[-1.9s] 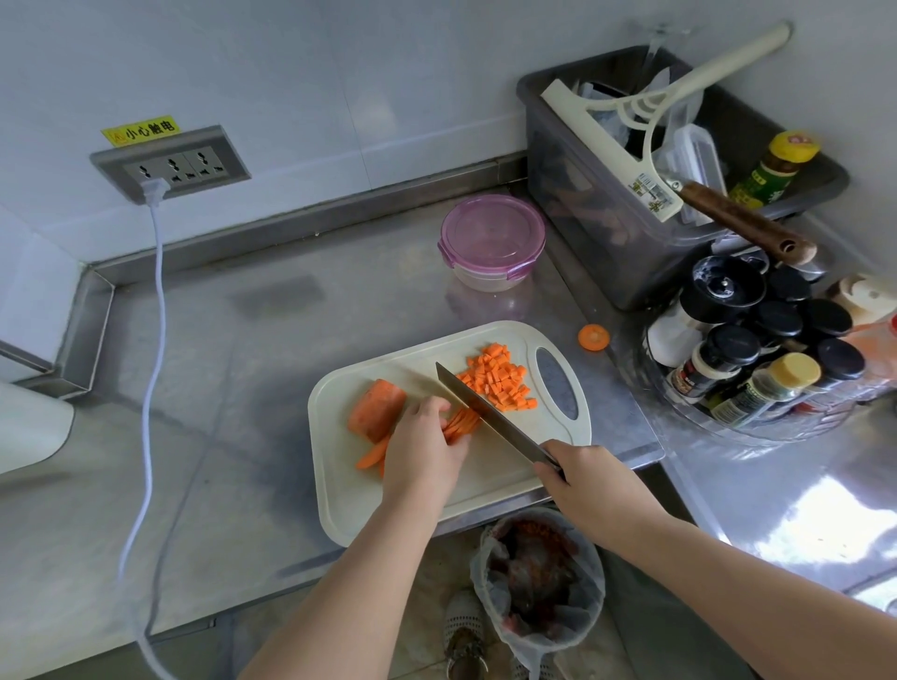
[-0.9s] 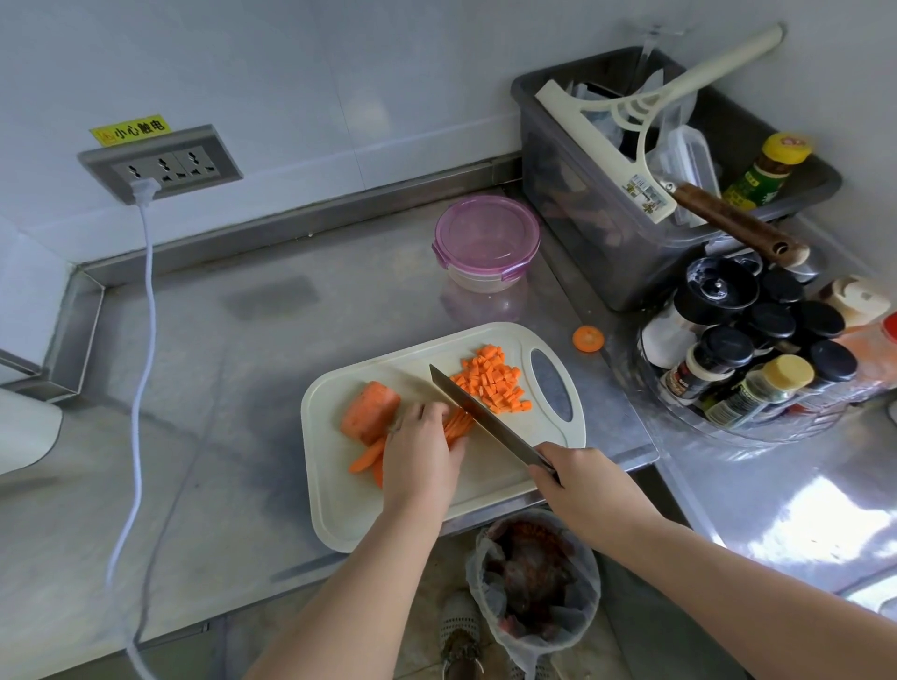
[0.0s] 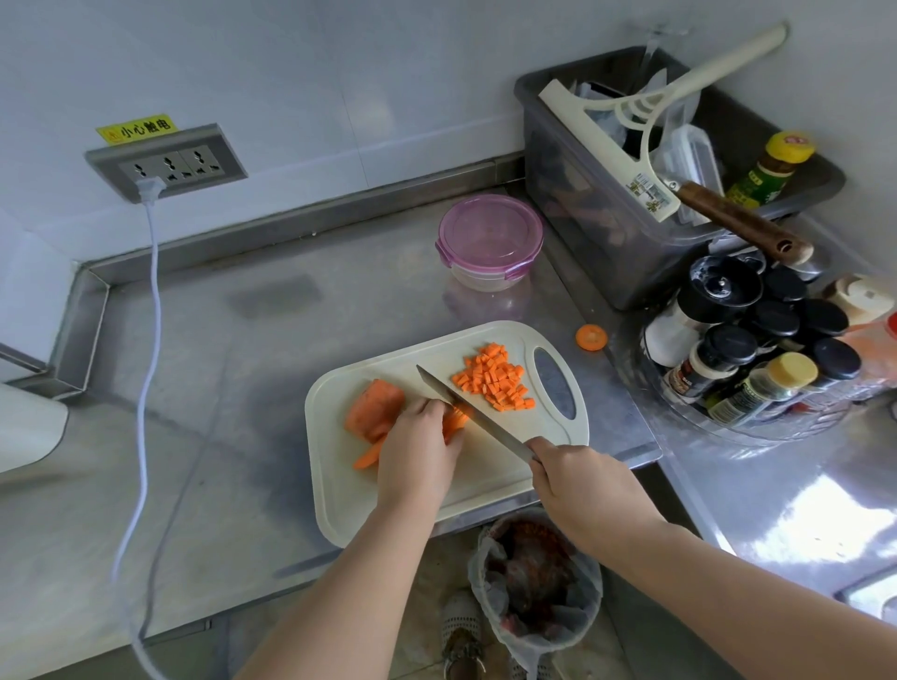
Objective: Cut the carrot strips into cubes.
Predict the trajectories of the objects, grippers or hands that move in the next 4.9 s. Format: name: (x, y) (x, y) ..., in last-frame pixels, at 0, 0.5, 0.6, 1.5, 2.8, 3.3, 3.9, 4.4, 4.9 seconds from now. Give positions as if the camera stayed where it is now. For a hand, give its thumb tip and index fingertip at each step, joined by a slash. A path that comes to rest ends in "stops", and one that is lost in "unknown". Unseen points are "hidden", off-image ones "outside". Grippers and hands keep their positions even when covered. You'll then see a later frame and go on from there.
kitchen knife with black handle: (485, 422) (484, 423) (485, 424) (499, 419) (499, 419) (493, 431) (507, 422) (506, 415) (488, 434)
right hand: (531, 451)/(522, 444) (546, 464)/(529, 447) (550, 473)/(530, 448) (544, 451)/(541, 452) (544, 451)/(543, 460) (550, 472)/(539, 465) (548, 456)/(553, 476) (549, 449)/(557, 467) (532, 466)/(530, 467)

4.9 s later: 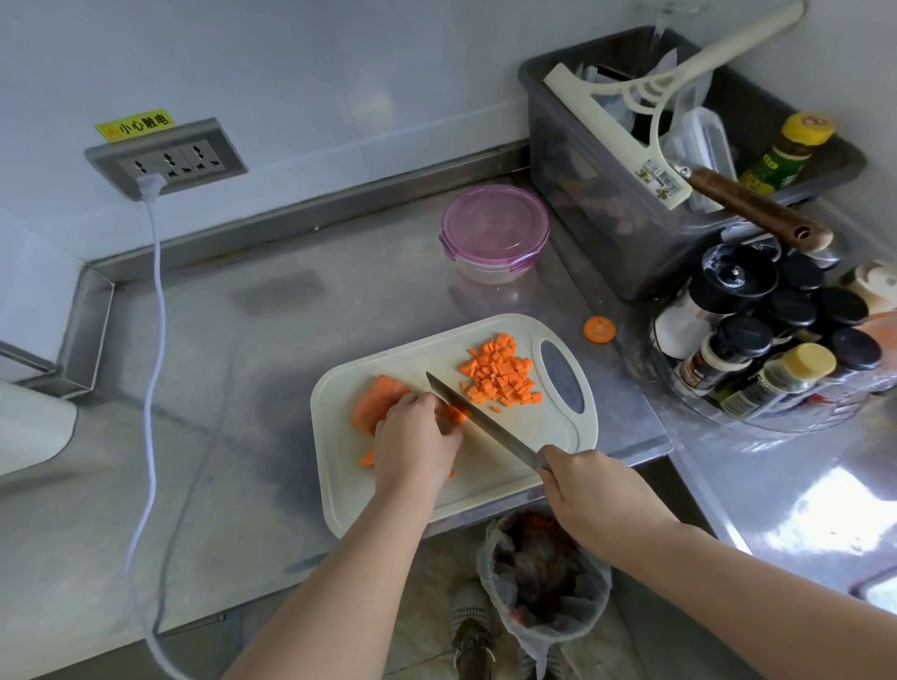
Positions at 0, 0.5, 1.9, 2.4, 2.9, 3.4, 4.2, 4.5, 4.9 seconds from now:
kitchen knife with black handle: (495, 429) (490, 431) (529, 386) (538, 382) (550, 405) (538, 403) (498, 391) (507, 386) (496, 389)
half-round carrot slice: hidden hidden (413, 452) (413, 452) (413, 452) (413, 452) (416, 445) (452, 436) (443, 434)
thin carrot slice: (367, 460) (367, 460) (367, 460) (367, 460) hidden hidden hidden hidden (376, 443)
left hand: (454, 416)/(444, 413) (451, 417)/(442, 413) (493, 402)/(485, 351) (498, 411)/(488, 354) (464, 361)/(509, 375) (455, 342)/(492, 337) (419, 426)/(432, 425) (437, 438)/(440, 419) (383, 442)/(367, 431)
right hand: (540, 462)/(537, 463) (545, 482)/(533, 465) (576, 421)/(587, 445) (578, 416)/(595, 442) (619, 473)/(605, 426) (581, 429)/(571, 396) (541, 429)/(531, 417) (546, 427)/(540, 422) (538, 431)/(532, 429)

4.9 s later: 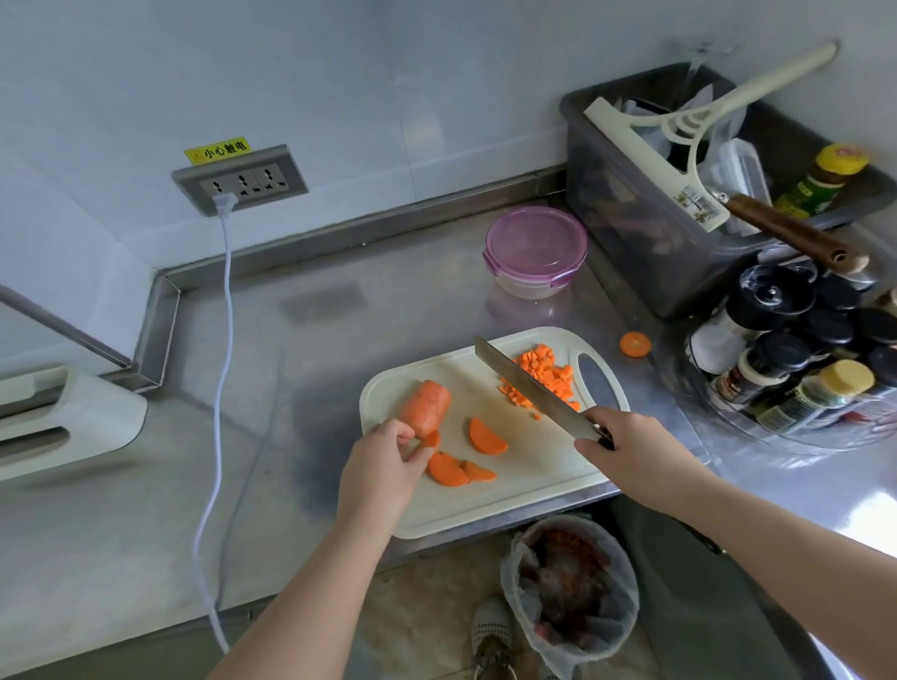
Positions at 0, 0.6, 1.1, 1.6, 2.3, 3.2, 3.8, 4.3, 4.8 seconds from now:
kitchen knife with black handle: (540, 395) (554, 392) (553, 401) (532, 414) (520, 419) (505, 410) (506, 408) (500, 403) (498, 411)
half-round carrot slice: (485, 437) (491, 442) (495, 441) (492, 430) (500, 417) (497, 416) (499, 417) (496, 417) (492, 414)
thin carrot slice: (429, 440) (484, 434) (494, 436) (492, 424) hidden hidden hidden hidden hidden
left hand: (429, 442)/(414, 432) (471, 425)/(481, 427) (494, 453)/(505, 418) (489, 438)/(476, 394) (488, 412)/(487, 402) stops
right hand: (580, 436)/(574, 434) (594, 434)/(601, 439) (594, 444)/(607, 455) (566, 453)/(578, 464) (547, 461)/(552, 465) (552, 457)/(537, 437) (569, 475)/(546, 445) (550, 456)/(534, 437) (562, 472)/(540, 447)

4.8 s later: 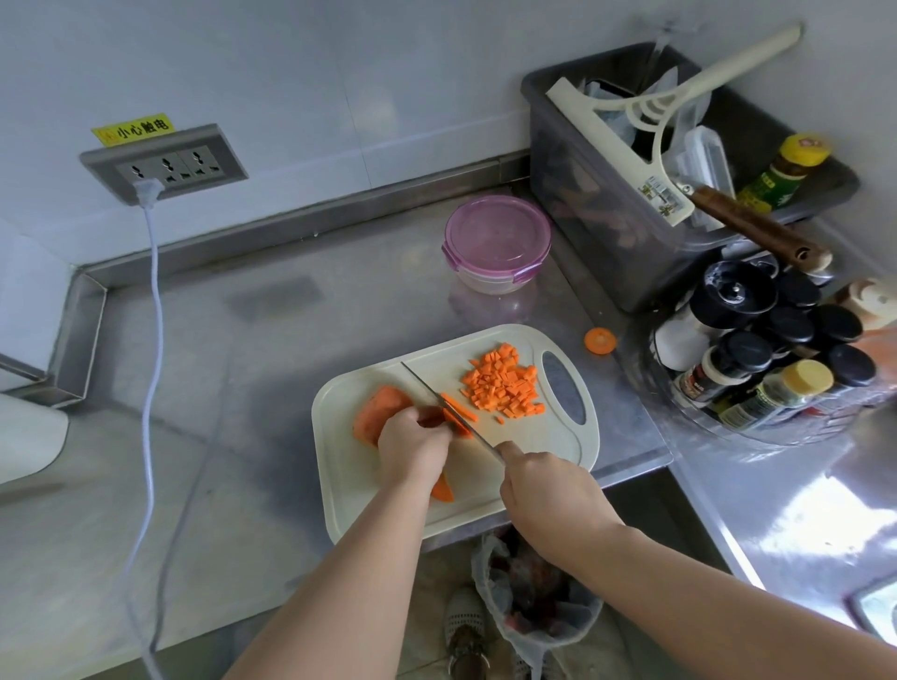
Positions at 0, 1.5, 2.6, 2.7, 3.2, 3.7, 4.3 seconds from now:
right hand: (526, 480)/(504, 454) (509, 451)/(505, 451) (509, 474)/(495, 456) (507, 472)/(495, 454) (498, 463)/(490, 456) (496, 467)/(489, 458) (497, 472)/(490, 461)

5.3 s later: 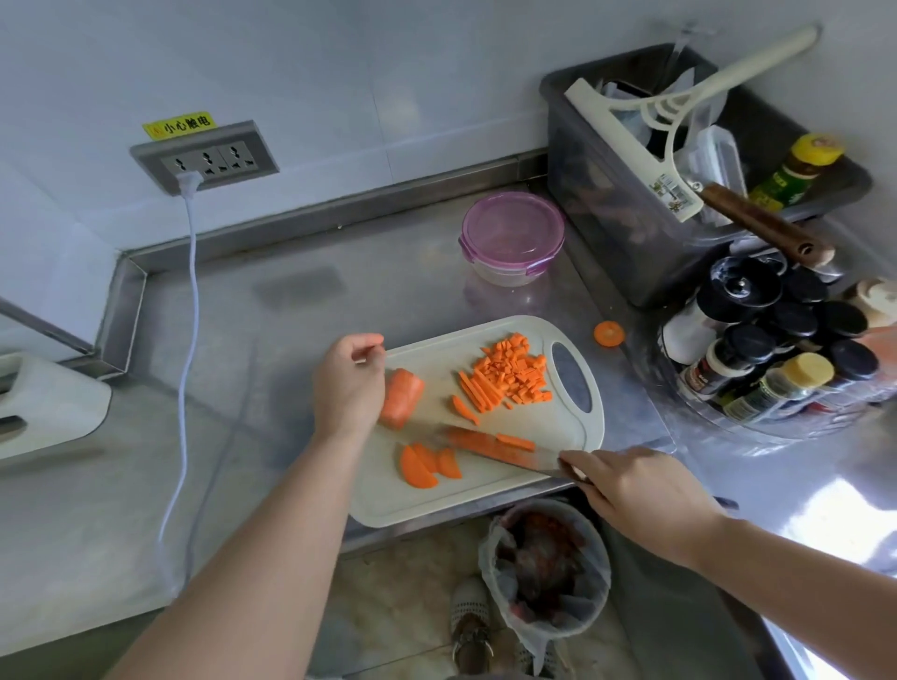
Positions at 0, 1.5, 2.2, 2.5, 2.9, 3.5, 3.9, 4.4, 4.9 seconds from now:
kitchen knife with black handle: (513, 451) (552, 448) (582, 372) (579, 372) (584, 368) (576, 367) (569, 366) (580, 371) (585, 376)
bunch of carrot strips: (478, 390) (480, 391) (479, 401) (478, 405) (490, 393) (513, 441) (510, 441) (510, 441) (520, 442)
left hand: (375, 348)/(383, 338) (447, 376)/(462, 373) (473, 379)/(489, 373) (475, 379)/(484, 375) (483, 391)/(488, 376) (502, 429)/(508, 406) (475, 406)/(484, 393) (491, 395)/(497, 387) (531, 456)/(527, 405)
right hand: (591, 492)/(576, 470) (629, 472)/(594, 448) (612, 420)/(597, 395) (608, 421)/(595, 396) (611, 415)/(597, 395) (601, 415)/(590, 396) (596, 416)/(583, 399) (606, 420)/(593, 403) (612, 425)/(596, 406)

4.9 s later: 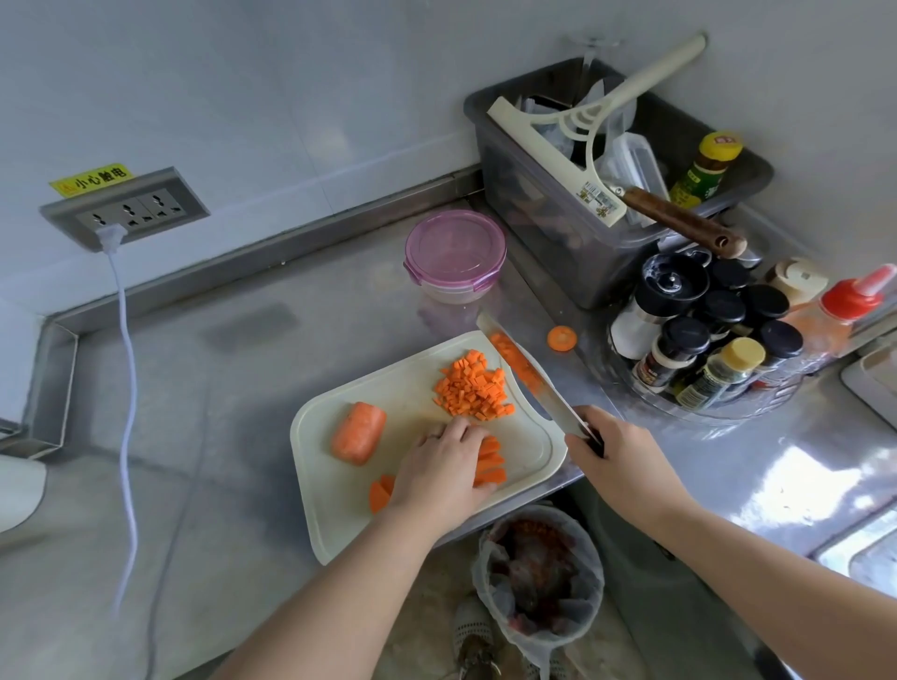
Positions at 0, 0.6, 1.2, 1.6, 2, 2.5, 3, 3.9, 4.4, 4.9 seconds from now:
kitchen knife with black handle: (541, 386) (503, 406) (503, 408) (535, 422) (534, 474) (534, 480) (539, 470) (533, 477) (530, 484) (535, 472)
bunch of carrot strips: (488, 460) (445, 440) (440, 445) (478, 454) (488, 460) (488, 460) (482, 457) stops
left hand: (500, 473)/(490, 421) (453, 438)/(438, 416) (414, 427)/(417, 414) (483, 455)/(478, 439) (499, 464)/(480, 450) (493, 461)/(481, 457) (489, 451)/(478, 455) (485, 461)/(472, 459) (481, 461)/(470, 459) (482, 453)/(473, 456)
right hand: (572, 431)/(555, 414) (541, 446)/(525, 427) (539, 447)/(526, 430) (574, 463)/(564, 464) (586, 507)/(577, 509) (596, 520)/(583, 505) (590, 510)/(584, 508) (589, 514)/(581, 507) (591, 524)/(581, 515) (597, 512)/(588, 506)

